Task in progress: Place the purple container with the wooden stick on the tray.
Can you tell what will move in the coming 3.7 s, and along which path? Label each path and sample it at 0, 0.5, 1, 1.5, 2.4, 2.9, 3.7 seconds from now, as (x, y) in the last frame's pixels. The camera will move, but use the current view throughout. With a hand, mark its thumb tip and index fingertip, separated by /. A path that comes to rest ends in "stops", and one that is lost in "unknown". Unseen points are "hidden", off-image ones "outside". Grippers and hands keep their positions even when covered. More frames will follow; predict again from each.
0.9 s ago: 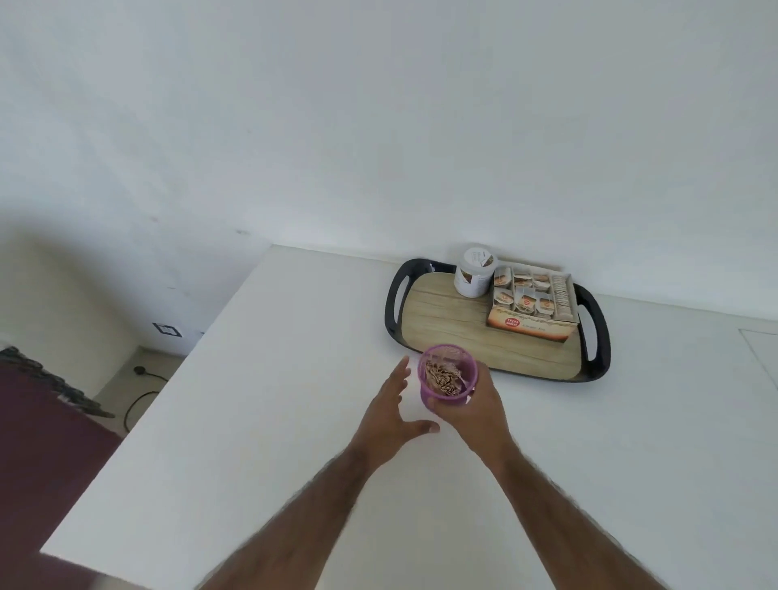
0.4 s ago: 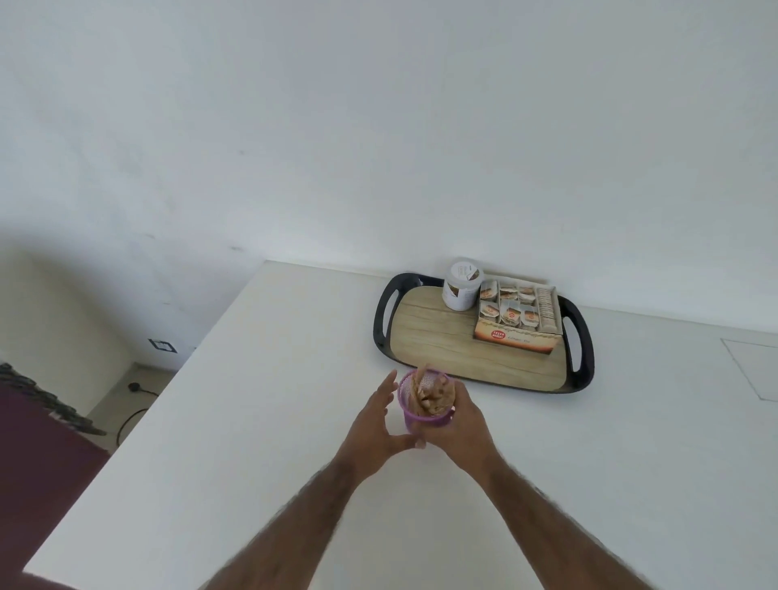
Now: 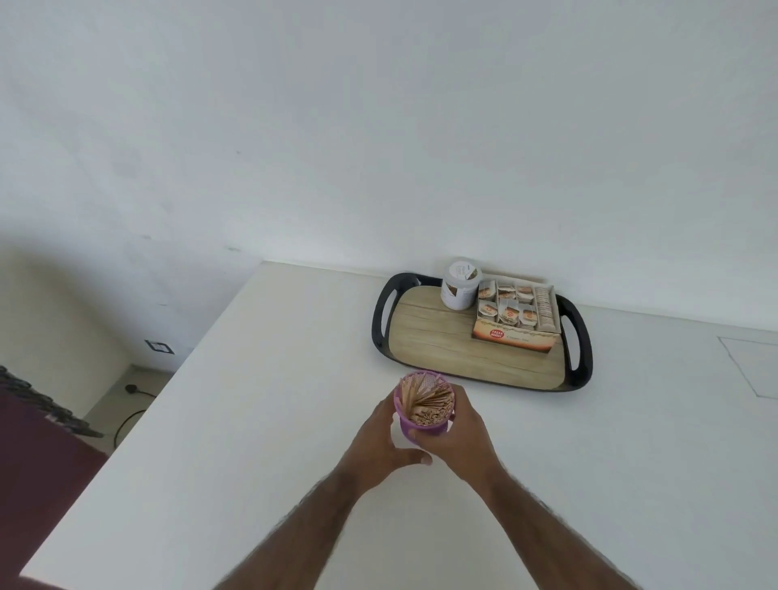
purple container with wooden sticks: (424, 405) (434, 401) (448, 400) (433, 400) (429, 390) (422, 325) (422, 284)
left hand: (439, 460)/(417, 389) (445, 455)/(416, 380) (449, 459)/(422, 385) (452, 447)/(427, 381) (441, 424)/(423, 369) (420, 341)/(410, 315) (415, 294)/(413, 280)
right hand: (404, 433)/(431, 389) (413, 426)/(444, 381) (416, 427)/(450, 385) (414, 428)/(438, 376) (411, 422)/(432, 374) (413, 342)/(430, 315) (414, 295)/(431, 279)

